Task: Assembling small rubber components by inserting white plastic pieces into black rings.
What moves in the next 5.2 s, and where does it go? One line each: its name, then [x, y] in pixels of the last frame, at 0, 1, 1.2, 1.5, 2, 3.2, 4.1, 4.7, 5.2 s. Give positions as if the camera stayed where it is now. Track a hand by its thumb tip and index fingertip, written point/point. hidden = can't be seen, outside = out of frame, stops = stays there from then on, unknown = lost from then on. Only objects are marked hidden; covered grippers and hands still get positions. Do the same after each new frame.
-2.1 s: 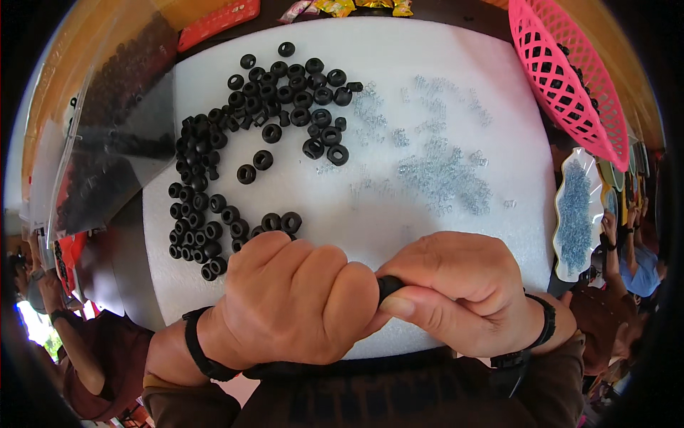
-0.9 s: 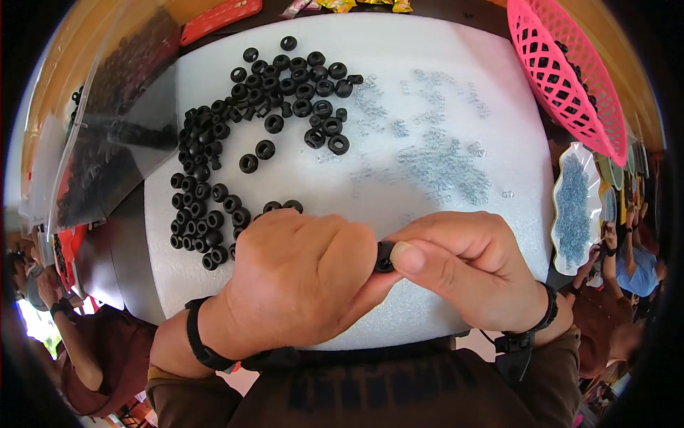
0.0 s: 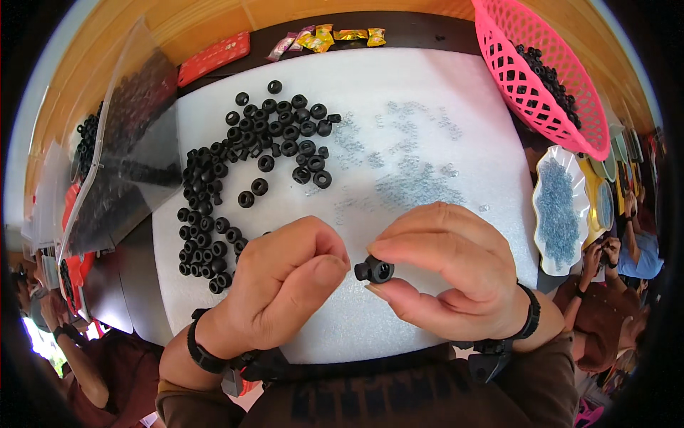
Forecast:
black ring with insert: [377, 269] [384, 270] [436, 259] [599, 87] hidden hidden hidden hidden hidden
black ring: hidden hidden hidden hidden hidden [313, 196] [352, 212] [381, 223] [372, 218]
small silvery spring: hidden hidden hidden hidden hidden [298, 187] [348, 204] [385, 217] [376, 221]
left hand: [344, 271]/[337, 266] [326, 256]/[328, 268] [295, 232]/[299, 256] [306, 240]/[306, 260] [237, 169]/[237, 175] [278, 198]/[278, 184] [352, 259]/[366, 226] [291, 221]/[289, 201] [209, 208]/[212, 195]
right hand: [383, 283]/[383, 247] [388, 286]/[396, 257] [440, 283]/[456, 242] [612, 93]/[584, 85] [446, 148]/[404, 159] [322, 203]/[313, 184] [387, 225]/[374, 227] [393, 219]/[380, 208] [386, 221]/[365, 196]

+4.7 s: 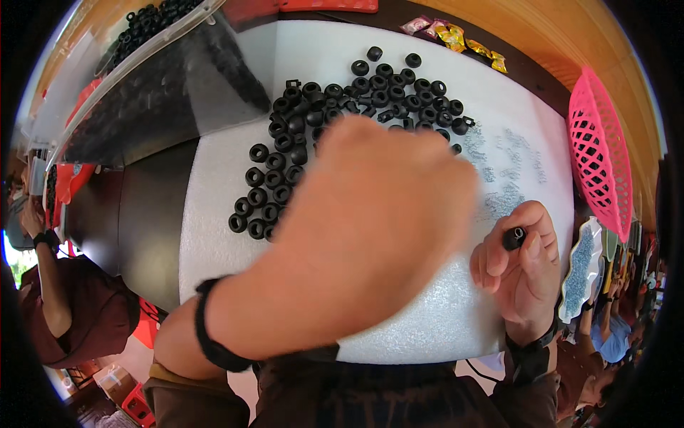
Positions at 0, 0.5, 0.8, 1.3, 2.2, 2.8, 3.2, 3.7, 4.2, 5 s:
black ring: [514, 238] [507, 230] [497, 237] [495, 250] [473, 261] [467, 265] [468, 262] [464, 270] [463, 280] [452, 284]
small silvery spring: [519, 233] [510, 235] [498, 240] [495, 247] hidden hidden hidden hidden hidden hidden
small black slotted insert: hidden hidden [350, 147] [476, 242] hidden hidden hidden hidden hidden hidden
left hand: [436, 209]/[451, 189] [305, 156]/[316, 142] [324, 158]/[338, 142] [470, 247]/[471, 222] [426, 252]/[482, 232] [424, 258]/[478, 238] [424, 266]/[486, 227] [426, 269]/[477, 235] [423, 278]/[481, 236] [444, 289]/[425, 255]
right hand: [535, 238]/[509, 223] [523, 237]/[501, 209] [508, 252]/[491, 219] [510, 265]/[491, 238] unknown

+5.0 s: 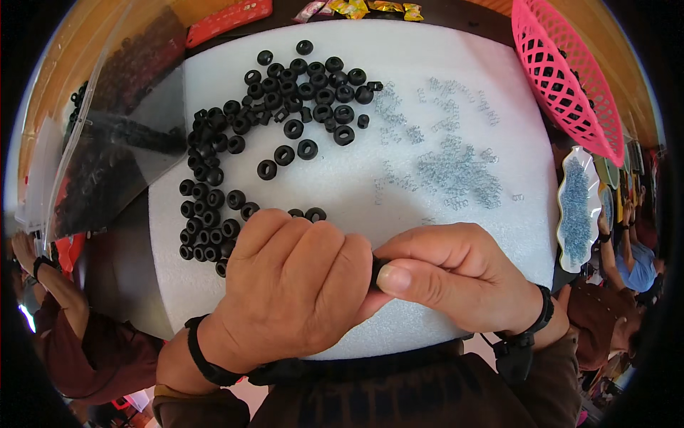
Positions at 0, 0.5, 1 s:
black ring: [379, 273] [383, 280] [390, 288]
left hand: [382, 278]/[345, 246] [377, 288]/[346, 255] [339, 297]/[390, 225]
right hand: [397, 272]/[369, 295] [389, 290]/[375, 293] [384, 308]/[385, 261]

